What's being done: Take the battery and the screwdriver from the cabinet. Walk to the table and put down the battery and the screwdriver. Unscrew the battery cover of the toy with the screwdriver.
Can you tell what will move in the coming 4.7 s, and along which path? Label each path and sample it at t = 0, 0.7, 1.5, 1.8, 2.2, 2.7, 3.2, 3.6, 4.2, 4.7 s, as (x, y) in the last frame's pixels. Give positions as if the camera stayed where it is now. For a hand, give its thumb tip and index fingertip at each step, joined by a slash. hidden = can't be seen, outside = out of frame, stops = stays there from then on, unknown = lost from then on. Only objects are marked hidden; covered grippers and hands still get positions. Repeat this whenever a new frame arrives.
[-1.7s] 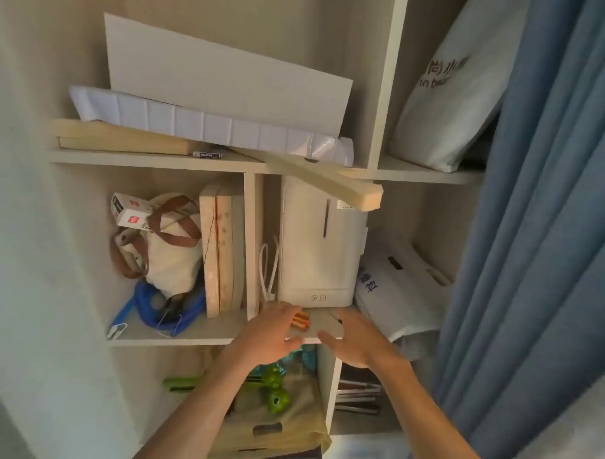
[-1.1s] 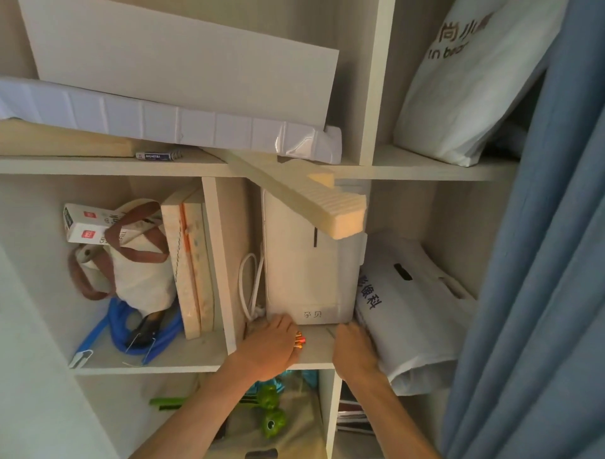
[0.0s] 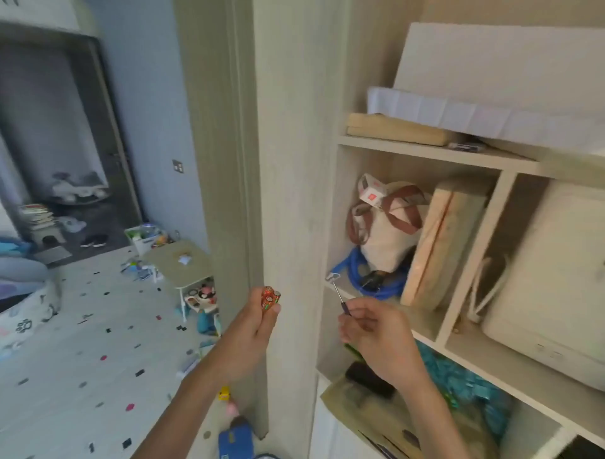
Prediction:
small black screwdriver: (342, 302) outside outside (8, 185) (49, 171) (129, 169) (165, 193) (178, 235) (183, 258) (182, 259)
orange battery: (269, 292) outside outside outside (23, 167) (120, 164) (163, 192) (168, 243) (172, 263) (171, 262)
orange battery: (272, 297) outside outside outside (25, 167) (119, 164) (161, 192) (166, 243) (170, 263) (168, 262)
orange battery: (268, 302) outside outside outside (23, 169) (117, 164) (159, 192) (165, 243) (169, 263) (167, 262)
left hand: (277, 304)/(278, 305) outside outside outside (26, 166)/(25, 167) (118, 162)/(117, 163) (159, 191)/(159, 191) (165, 241)/(165, 242) (168, 263)/(171, 262) (166, 262)/(172, 260)
right hand: (348, 323)/(342, 320) (9, 289)/outside outside (11, 187)/(10, 188) (51, 173)/(50, 173) (129, 171)/(128, 171) (163, 195)/(162, 195) (176, 237)/(176, 236) (182, 261)/(181, 260) (180, 262)/(179, 261)

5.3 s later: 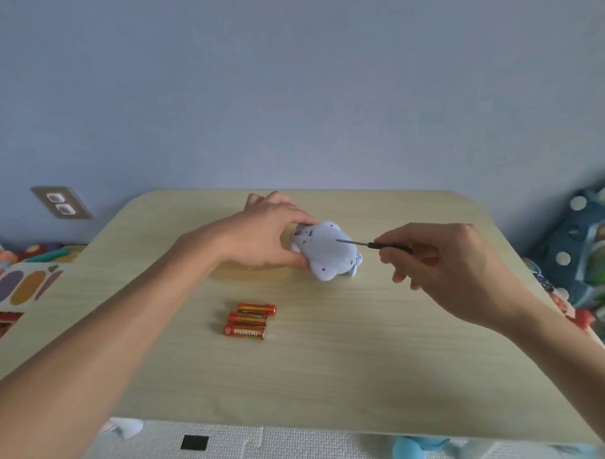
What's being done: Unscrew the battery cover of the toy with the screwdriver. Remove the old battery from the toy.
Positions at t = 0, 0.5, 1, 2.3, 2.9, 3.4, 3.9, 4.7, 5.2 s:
small black screwdriver: (372, 245) (391, 274) (393, 283) (393, 281) (393, 283) (428, 262) (417, 286) (418, 293) (420, 301)
light blue plastic toy: (326, 250) (353, 292) (360, 298) (357, 296) (356, 297) (353, 297) (356, 299) (356, 305) (351, 302)
light blue battery cover: hidden (363, 295) (371, 301) (370, 299) (368, 300) (366, 299) (368, 301) (368, 305) (386, 272)
left hand: (314, 261)/(324, 223) (342, 305)/(351, 257) (352, 312)/(361, 262) (354, 310)/(356, 263) (353, 311)/(357, 263) (345, 312)/(348, 262) (345, 316)/(349, 267) (342, 320)/(353, 276) (335, 318)/(341, 271)
right hand: (389, 250)/(379, 253) (416, 279)/(404, 270) (420, 283)/(404, 275) (418, 280)/(396, 277) (415, 278)/(399, 282) (445, 254)/(442, 271) (430, 289)/(425, 287) (368, 324)/(340, 279) (381, 303)/(379, 244)

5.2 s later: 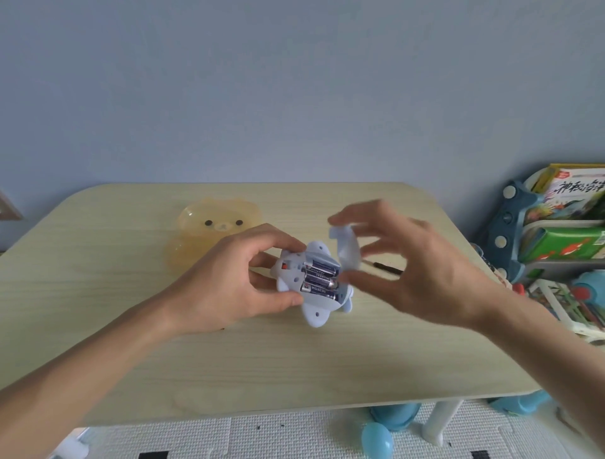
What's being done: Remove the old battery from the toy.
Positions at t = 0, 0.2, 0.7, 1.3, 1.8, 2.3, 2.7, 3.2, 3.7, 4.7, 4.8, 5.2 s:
light blue plastic toy: (314, 282) (312, 284) (318, 291) (326, 285) (328, 295) (328, 300) (322, 305) (321, 294) (316, 293) (314, 305) (311, 305) (310, 309)
light blue battery cover: (346, 246) (385, 251) (390, 299) (384, 293) stops
dark blue battery: (322, 268) (319, 268) (324, 275) (330, 266) (323, 279) (318, 283) (319, 278) (263, 222) (197, 242) stops
dark blue battery: (320, 279) (319, 281) (325, 288) (333, 280) (327, 290) (322, 298) (318, 298) (319, 288) (314, 287) (322, 299) (317, 300) (316, 300)
dark blue battery: (319, 291) (316, 294) (322, 301) (328, 292) (326, 305) (325, 313) (316, 312) (319, 304) (315, 303) (318, 312) stops
left hand: (299, 299)/(303, 252) (295, 303)/(302, 253) (299, 311)/(308, 258) (301, 309)/(305, 258) (332, 334)/(350, 275) (338, 338)/(340, 286) (325, 284)/(321, 271) (264, 223)/(270, 215) (199, 246)/(207, 237) (296, 326)/(306, 272) (295, 325)/(307, 268) (294, 328)/(310, 276)
right hand: (342, 278)/(338, 220) (384, 283)/(375, 221) (387, 320)/(364, 270) (352, 311)/(340, 244) (351, 299)/(339, 254) (348, 295)/(331, 272) (341, 300)/(331, 264) (342, 297)/(335, 259) (339, 300)/(330, 260) (327, 304)/(309, 289) (324, 300)/(305, 288) (310, 299)/(302, 294)

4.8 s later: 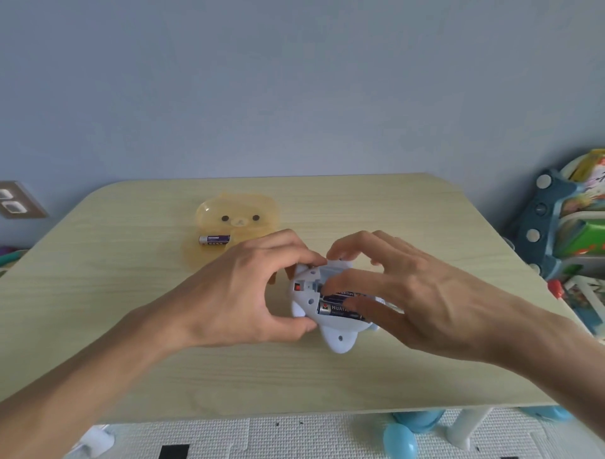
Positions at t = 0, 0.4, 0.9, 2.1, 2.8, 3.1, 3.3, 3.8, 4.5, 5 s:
light blue plastic toy: (333, 303) (332, 308) (326, 307) (332, 305) (316, 306) (317, 299) (321, 299) (341, 307) (341, 312) (337, 314)
dark blue battery: (340, 298) (340, 299) (339, 299) (313, 212) (203, 249) (211, 245) stops
dark blue battery: (338, 310) (339, 315) (336, 317) (336, 314) (314, 314) (318, 308) (323, 309) (342, 315) (334, 319) (336, 315)
left hand: (317, 325)/(329, 264) (316, 327)/(332, 273) (311, 325)/(333, 275) (309, 329)/(320, 273) (293, 327)/(305, 269) (294, 322)/(305, 265) (298, 324)/(314, 265) (355, 370)/(368, 309) (369, 341)/(357, 323) (368, 334)/(357, 311)
right hand: (348, 299)/(327, 286) (333, 297)/(323, 292) (334, 307)/(313, 295) (320, 228)/(322, 228) (211, 241)/(219, 240) (306, 236)/(301, 233) (360, 328)/(343, 268) (368, 335)/(348, 264) (360, 337)/(355, 296) (356, 337)/(352, 299)

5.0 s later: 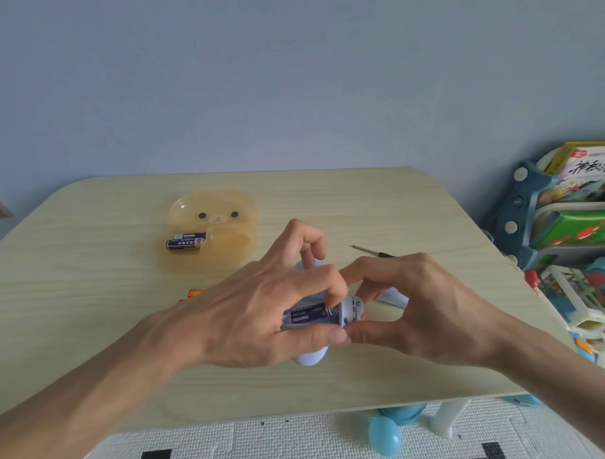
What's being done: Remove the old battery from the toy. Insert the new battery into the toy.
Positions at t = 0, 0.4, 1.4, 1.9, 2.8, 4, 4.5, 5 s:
light blue plastic toy: (315, 312) (313, 311) (301, 301) (301, 302) (156, 242) (309, 312) (304, 313) (210, 240)
dark blue battery: (311, 314) (306, 295) (188, 252) (175, 256) stops
orange battery: (197, 293) (197, 293) (197, 293) (197, 293) (197, 293) (322, 292) (301, 293) (201, 224)
left hand: (346, 332)/(335, 308) (321, 312)/(300, 296) (194, 249)/(200, 245) (281, 349)/(295, 257) (122, 277)/(140, 198) (288, 333)/(303, 270) (282, 334)/(297, 272) (178, 277)/(195, 198)
right hand: (334, 335)/(331, 296) (337, 342)/(333, 300) (332, 340)/(328, 297) (330, 338)/(329, 291) (221, 296)/(222, 285) (329, 282)/(320, 271) (312, 290)/(302, 287) (289, 273)/(287, 274)

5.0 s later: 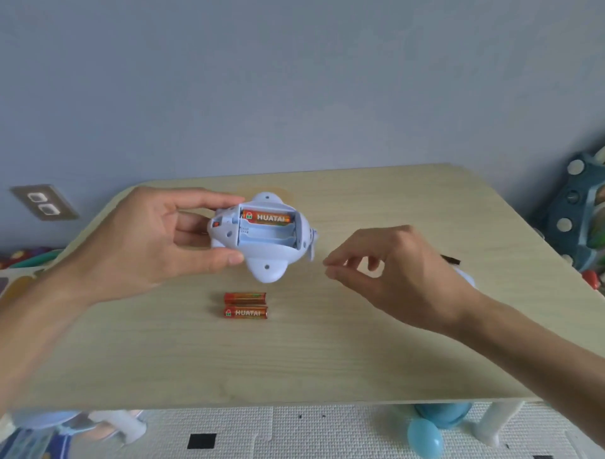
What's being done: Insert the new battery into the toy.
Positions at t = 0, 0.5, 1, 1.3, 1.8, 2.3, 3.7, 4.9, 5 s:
light blue plastic toy: (263, 235) (208, 235) (303, 295) (339, 303) (338, 304) (334, 300) (296, 286) (334, 288) (336, 288)
orange battery: (266, 218) (213, 216) (309, 274) (345, 284) (342, 284) (337, 278) (301, 269) (330, 263) hidden
orange battery: (245, 298) (245, 295) (377, 260) (382, 262) (359, 297) (336, 292) (303, 283) (334, 277) hidden
orange battery: (246, 311) (246, 311) hidden hidden hidden hidden (359, 280) (336, 288) (335, 283)
left hand: (236, 268)/(248, 197) (191, 266)/(190, 201) (274, 320)/(289, 251) (317, 328)/(326, 263) (321, 329)/(332, 262) (322, 325)/(326, 258) (274, 312)/(283, 248) (328, 314)/(327, 246) (322, 310)/(328, 246)
right hand: (331, 268)/(329, 269) (255, 289)/(254, 290) (382, 271)/(377, 261) (392, 270)/(378, 247) (367, 305)/(359, 292) (347, 301)/(347, 302) (363, 291)/(360, 285) (345, 285)/(333, 274) (345, 286)/(328, 269)

